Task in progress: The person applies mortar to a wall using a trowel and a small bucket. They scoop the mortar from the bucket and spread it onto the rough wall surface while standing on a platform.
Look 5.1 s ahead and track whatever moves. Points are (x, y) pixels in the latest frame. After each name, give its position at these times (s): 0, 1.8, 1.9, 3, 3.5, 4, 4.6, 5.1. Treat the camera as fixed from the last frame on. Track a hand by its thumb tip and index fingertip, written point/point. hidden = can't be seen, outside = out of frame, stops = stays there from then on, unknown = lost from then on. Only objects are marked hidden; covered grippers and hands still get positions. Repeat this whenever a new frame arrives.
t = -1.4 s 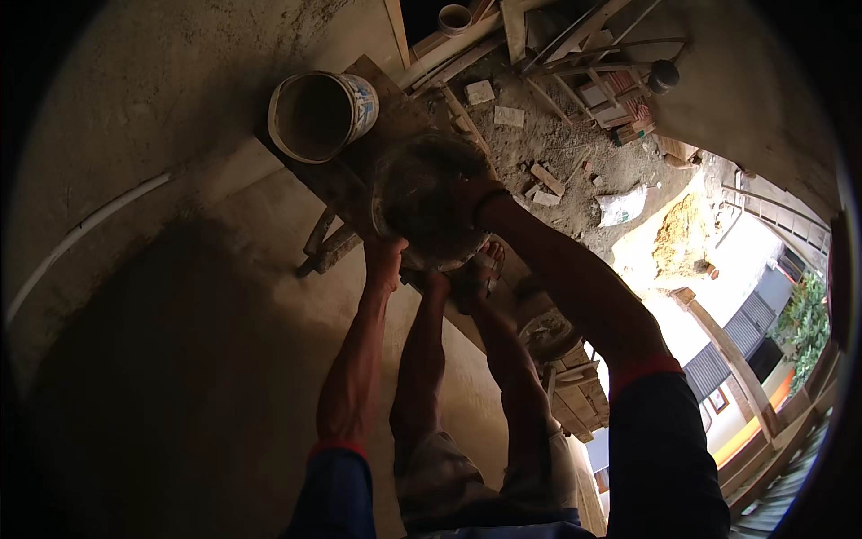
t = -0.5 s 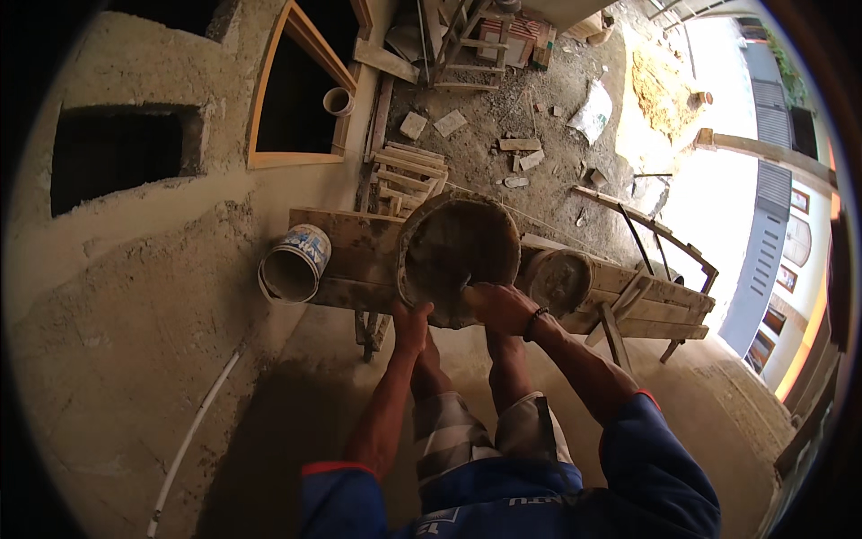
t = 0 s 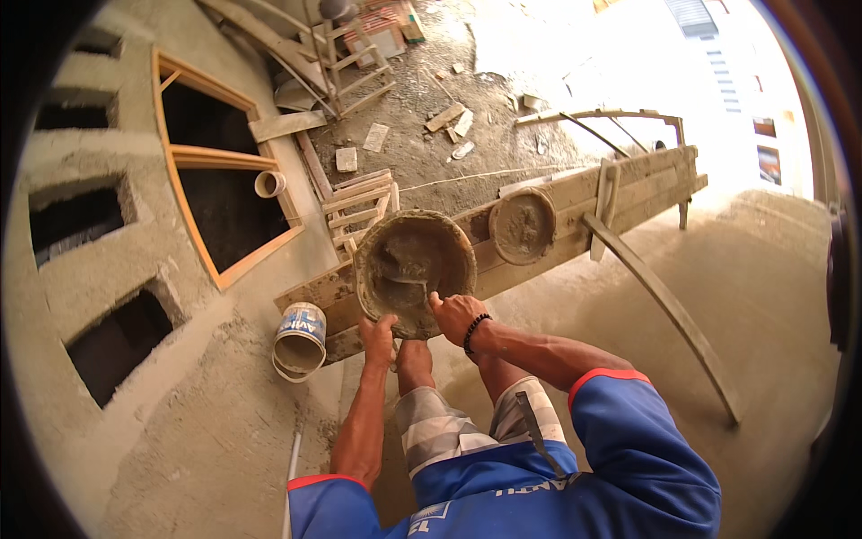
mortar-coated small bucket: (415, 274) (442, 254) (441, 255) (445, 255) (446, 257) (448, 258) (442, 259) (441, 258)
wooden-handled trowel: (415, 283) (517, 241) (518, 243) (457, 256) (546, 254) (514, 253) (507, 253) (502, 244)
left hand: (393, 317)/(387, 305) (418, 271)/(415, 259) (418, 271)/(415, 259) (421, 275)/(413, 262) (419, 276)/(413, 261) (423, 277)/(417, 266) (418, 279)/(411, 267) (417, 276)/(410, 265)
right hand: (443, 314)/(443, 302) (511, 257)/(510, 260) (512, 259)/(511, 261) (465, 290)/(469, 276) (548, 274)/(552, 271) (517, 262)/(516, 267) (502, 262)/(502, 265) (496, 250)/(494, 253)

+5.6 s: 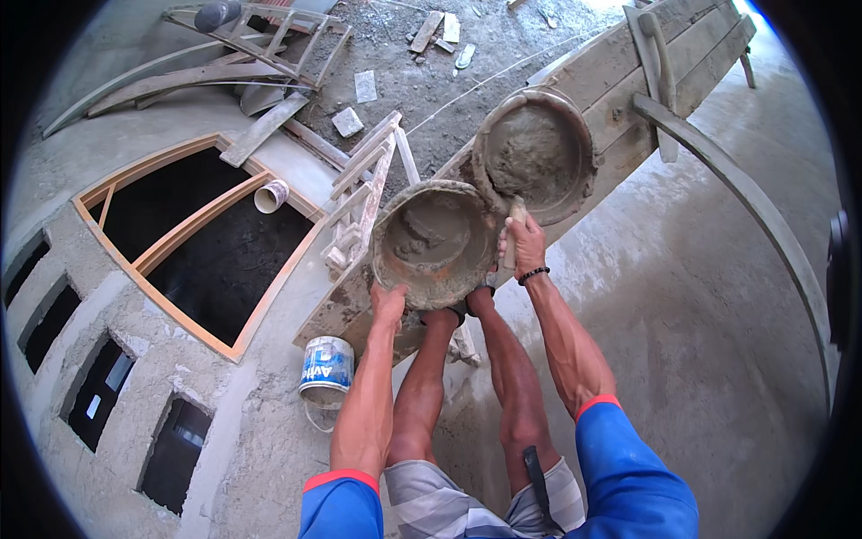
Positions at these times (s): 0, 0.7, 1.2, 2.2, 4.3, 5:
mortar-coated small bucket: (434, 244) (438, 241) (441, 239) (432, 242) (368, 319) (369, 314)
wooden-handled trowel: (517, 202) (553, 223) (475, 251) (442, 267) (339, 332) (370, 314)
left hand: (403, 286)/(395, 272) (407, 283)/(399, 266) (413, 283)/(402, 264) (410, 283)/(401, 261) (405, 338)/(402, 332) (404, 333)/(408, 322)
right hand: (508, 220)/(509, 217) (546, 274)/(547, 258) (501, 292)/(500, 270) (468, 290)/(464, 274) (354, 329)/(343, 329) (386, 320)/(382, 309)

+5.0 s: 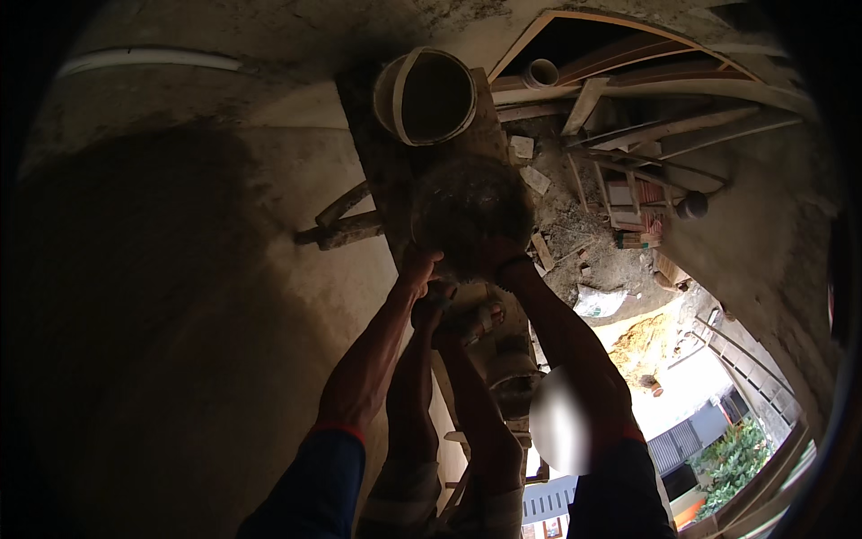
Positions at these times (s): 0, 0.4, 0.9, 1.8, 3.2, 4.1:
mortar-coated small bucket: (471, 216) (476, 218) (458, 222) (452, 221) (451, 221) (437, 212)
wooden-handled trowel: (482, 232) (483, 244) (460, 218) (476, 222) (477, 243) (514, 286)
left hand: (441, 252)/(430, 239) (441, 254)/(427, 239) (431, 255)/(424, 242) (417, 253)/(404, 229) (417, 257)/(405, 233) (389, 254)/(375, 243)
right hand: (474, 254)/(478, 244) (483, 277)/(480, 268) (457, 234)/(464, 228) (481, 235)/(483, 232) (482, 269)/(483, 260) (512, 348)/(528, 321)

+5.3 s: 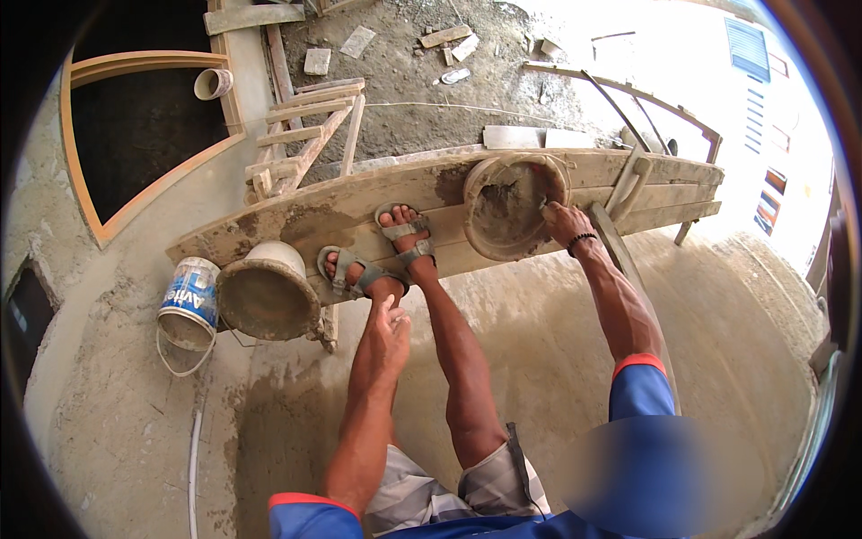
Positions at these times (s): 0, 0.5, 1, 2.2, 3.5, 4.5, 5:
wooden-handled trowel: (536, 199) (527, 203) (519, 216) (500, 243) (286, 292) (273, 255) (286, 286)
left hand: (402, 321)/(387, 300) (411, 316)/(398, 294) (411, 311)/(395, 291) (447, 331)/(443, 322) (441, 266)/(431, 256) (396, 263)/(373, 242) (405, 265)/(383, 244)
right hand: (546, 224)/(546, 208) (534, 232)/(535, 214) (525, 239)/(526, 222) (535, 284)/(532, 259) (304, 297)/(295, 288) (289, 257)/(286, 249) (295, 288)/(293, 277)

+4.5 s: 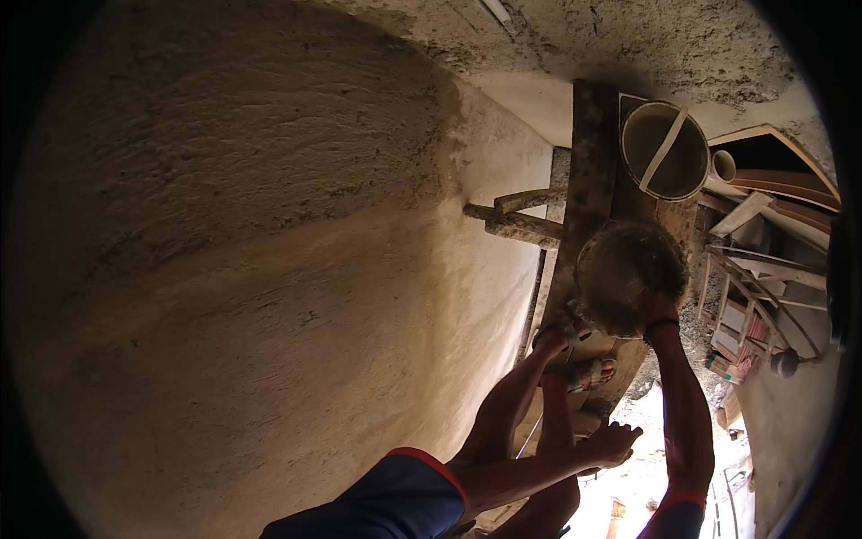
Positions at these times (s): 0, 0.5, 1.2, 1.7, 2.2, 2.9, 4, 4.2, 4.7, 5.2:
wooden-handled trowel: (646, 287) (631, 309) (653, 276) (627, 306) (666, 314) (635, 301) (622, 282) (634, 299) (632, 308) (654, 281)
left hand: (626, 454)/(637, 432) (621, 456)/(631, 434) (624, 454)/(633, 433) (622, 455)/(633, 433) (620, 453)/(631, 430) (617, 450)/(623, 431) (604, 433)/(607, 419) (609, 439)/(611, 424) (612, 440)/(615, 422) (615, 438)/(618, 419)
right hand: (641, 310)/(642, 301) (634, 332)/(633, 318) (652, 299)/(653, 296) (626, 322)/(625, 313) (656, 343)/(661, 317) (624, 313)/(627, 316) (625, 300)/(625, 300) (622, 318)/(623, 307) (635, 343)/(633, 317) (647, 300)/(652, 291)

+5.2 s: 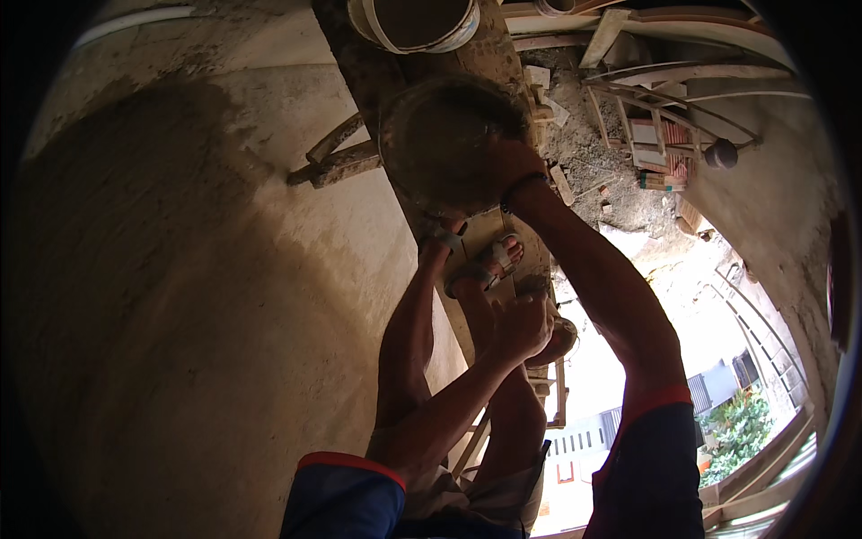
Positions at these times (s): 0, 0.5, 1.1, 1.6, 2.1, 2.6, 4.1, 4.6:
wooden-handled trowel: (485, 137) (521, 159) (471, 175) (501, 150) (476, 139) (508, 137) (671, 403) (560, 493)
white and blue paint bucket: (414, 20) (414, 20) (414, 20) (414, 20) (414, 20) (418, 2) (687, 386) (574, 473)
left hand: (547, 317)/(538, 295) (442, 245)/(421, 231) (405, 180)/(405, 181) (401, 178)/(399, 181) (401, 159)/(402, 158) (387, 36)/(341, 28) (634, 429)/(620, 412) (515, 517)/(534, 487)
right hand: (487, 161)/(490, 148) (528, 203)/(523, 180) (450, 201)/(452, 196) (509, 188)/(505, 166) (464, 183)/(470, 173) (488, 168)/(496, 156) (622, 455)/(624, 430) (538, 502)/(538, 493)

